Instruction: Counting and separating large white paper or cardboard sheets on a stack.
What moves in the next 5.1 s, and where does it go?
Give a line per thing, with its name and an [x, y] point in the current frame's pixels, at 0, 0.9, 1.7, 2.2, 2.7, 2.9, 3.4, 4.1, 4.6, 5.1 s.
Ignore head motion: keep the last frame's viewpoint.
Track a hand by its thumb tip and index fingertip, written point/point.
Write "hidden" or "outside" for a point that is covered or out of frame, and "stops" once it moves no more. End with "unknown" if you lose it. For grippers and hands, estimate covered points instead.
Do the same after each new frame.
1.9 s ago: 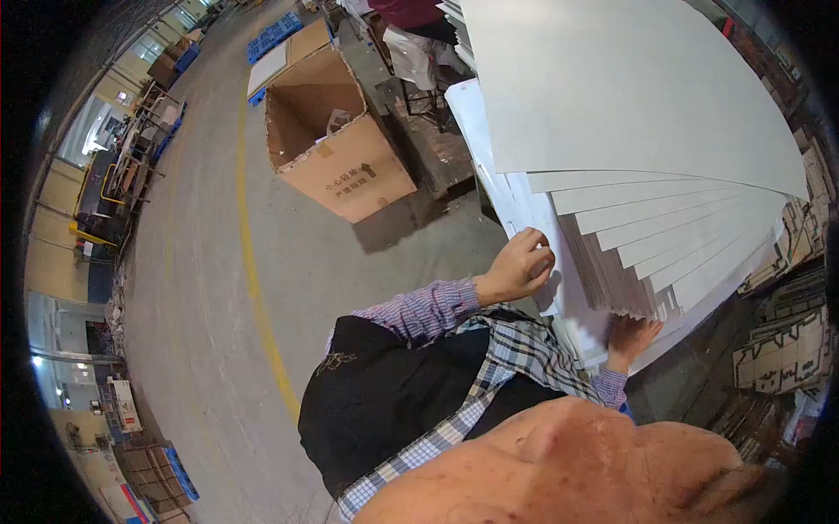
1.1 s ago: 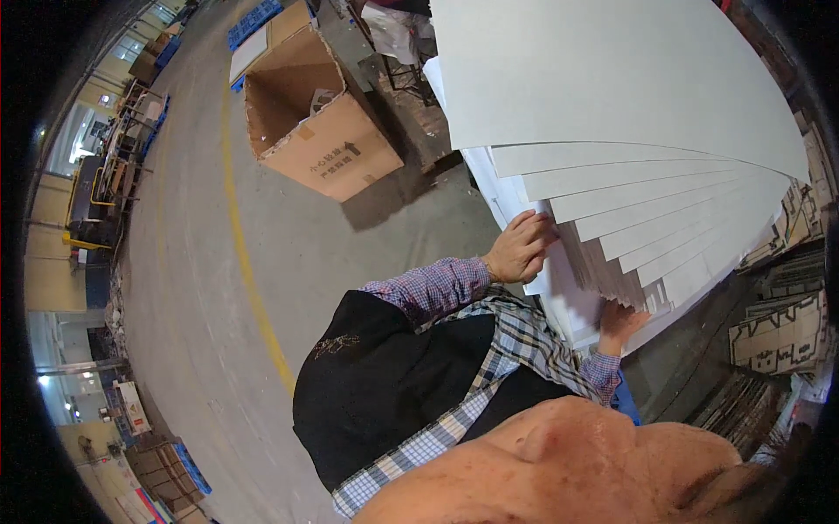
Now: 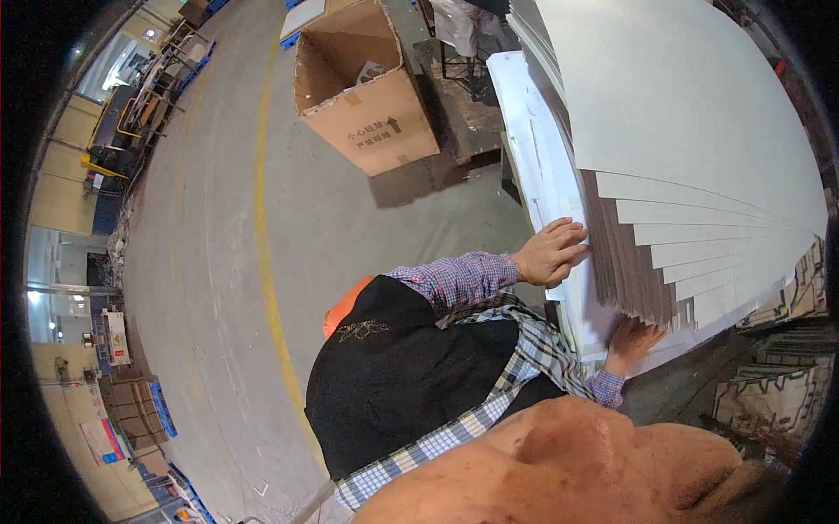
left hand: [571, 261]/[587, 248] [570, 257]/[587, 242] [575, 255]/[592, 240] [565, 257]/[582, 241] [570, 268]/[590, 250] [571, 270]/[591, 254] [565, 266]/[584, 249] [557, 267]/[575, 251] [544, 269]/[550, 262] [551, 268]/[568, 252]
right hand: [632, 315]/[651, 306] [635, 308]/[652, 303] [634, 297]/[656, 290] [628, 298]/[646, 295] [628, 315]/[648, 302] [626, 313]/[645, 308] [631, 314]/[650, 302] [627, 318]/[645, 303] [611, 322]/[632, 308] [614, 317]/[641, 308]

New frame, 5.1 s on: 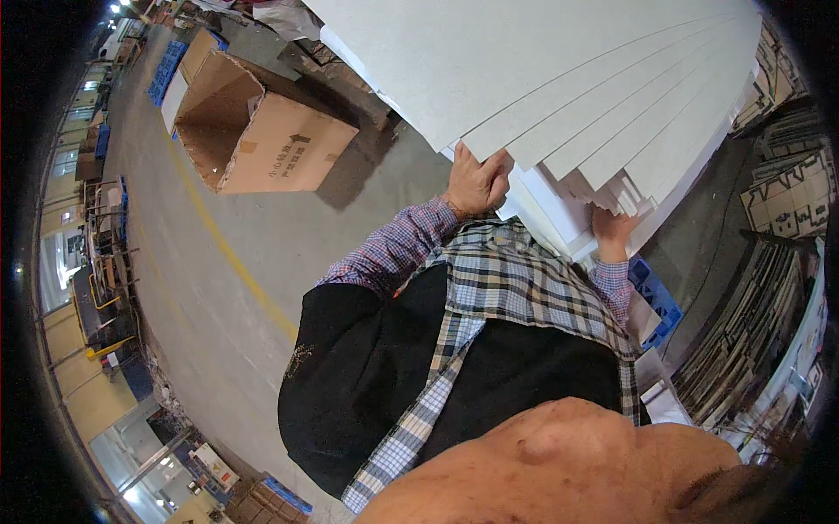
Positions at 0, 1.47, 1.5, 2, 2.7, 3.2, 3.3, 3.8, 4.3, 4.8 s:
stack of large white sheets: [551, 72] [547, 2] [552, 1] outside outside outside outside outside outside outside
left hand: [498, 179]/[505, 154] [604, 166]/[632, 144] [594, 153]/[630, 132] [574, 171]/[595, 153] [593, 148]/[644, 136] [597, 138]/[635, 132] [592, 135]/[621, 128] [593, 158]/[642, 147] [558, 135]/[595, 126] [532, 141]/[560, 123]
right hand: [592, 189]/[613, 167] [601, 169]/[608, 147] [601, 170]/[607, 148] [599, 175]/[603, 152] stops

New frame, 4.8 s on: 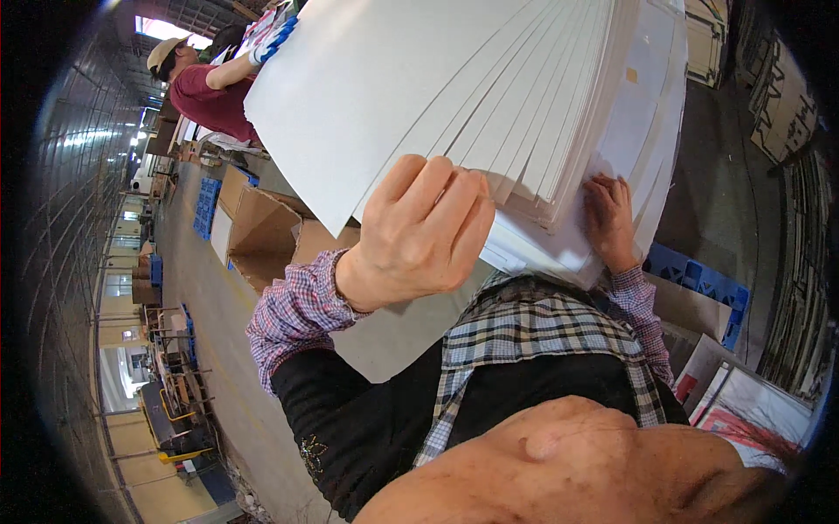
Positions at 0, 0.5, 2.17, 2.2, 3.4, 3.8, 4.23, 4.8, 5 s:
stack of large white sheets: [439, 85] [438, 82] [431, 82] [431, 82] [430, 78] [424, 85] [421, 87] [426, 80] [426, 79]
left hand: [464, 209]/[469, 187] [456, 213]/[475, 172] [498, 208]/[505, 142] [497, 205]/[506, 142] [498, 192]/[505, 132] [417, 248]/[421, 202] [413, 200]/[414, 186] [418, 193]/[419, 174] [437, 204]/[446, 177]

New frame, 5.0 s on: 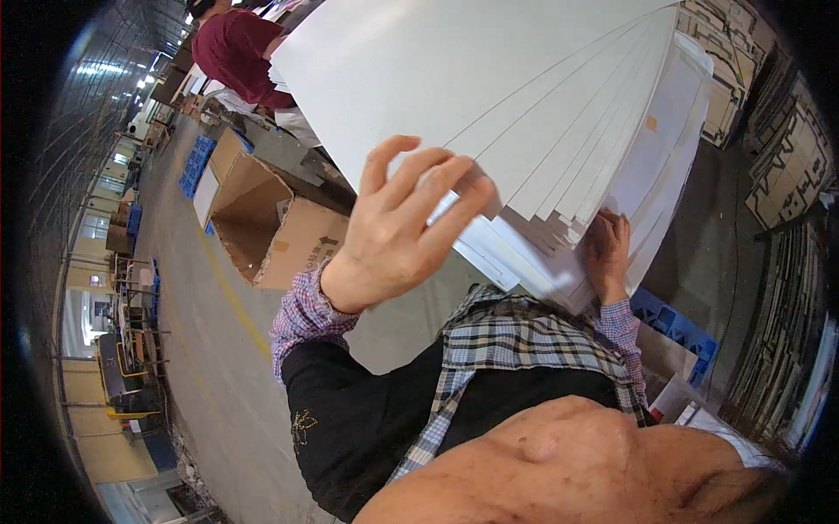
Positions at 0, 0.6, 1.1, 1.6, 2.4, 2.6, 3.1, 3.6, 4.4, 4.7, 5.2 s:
left hand: [463, 204]/[484, 180] [505, 218]/[528, 168] [507, 216]/[526, 167] [501, 213]/[524, 166] [484, 198]/[505, 175] [507, 211]/[538, 184] [522, 209]/[543, 187] [512, 206]/[528, 187] [525, 198]/[532, 185] [532, 219]/[576, 197] [540, 218]/[584, 194]

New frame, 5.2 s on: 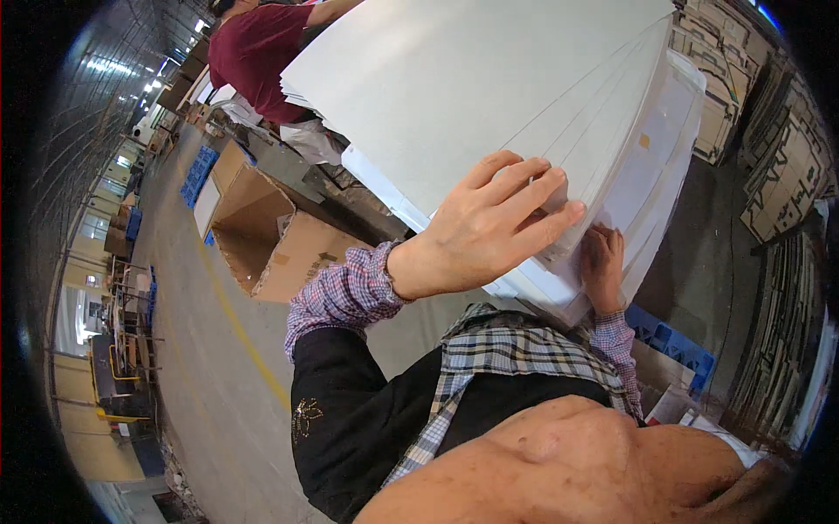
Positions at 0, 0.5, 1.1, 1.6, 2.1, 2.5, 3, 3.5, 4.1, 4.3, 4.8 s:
left hand: [537, 227]/[577, 204] [543, 225]/[577, 205] [549, 222]/[580, 205] [548, 223]/[581, 206] [546, 223]/[580, 204] [545, 222]/[573, 204] [556, 210]/[580, 190] [536, 227]/[551, 198] [567, 239]/[558, 222] [568, 237]/[559, 218] [548, 247]/[561, 207]

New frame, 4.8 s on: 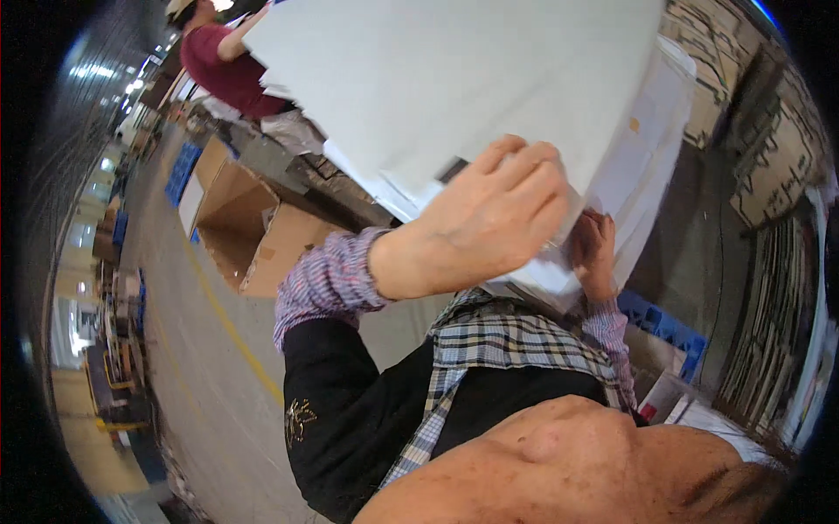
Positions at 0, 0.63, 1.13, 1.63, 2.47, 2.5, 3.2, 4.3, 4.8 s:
stack of large white sheets: [472, 81] [493, 80] [486, 79] [488, 92] [497, 89] [496, 89] [508, 86] [483, 85] [467, 91]
left hand: [538, 234]/[552, 194] [392, 154]/[432, 102] [415, 144]/[467, 112] [460, 190]/[499, 143] [485, 175]/[510, 156] [485, 179]/[514, 161] [535, 206]/[576, 185] [514, 212]/[523, 193] [488, 212]/[507, 182]
right hand: [578, 237]/[580, 215] [576, 237]/[578, 217] [577, 239]/[579, 217] [578, 235]/[579, 214] [577, 236]/[578, 216] [577, 236]/[578, 216] [575, 238]/[578, 216] [598, 220]/[596, 216] [555, 225]/[563, 208]

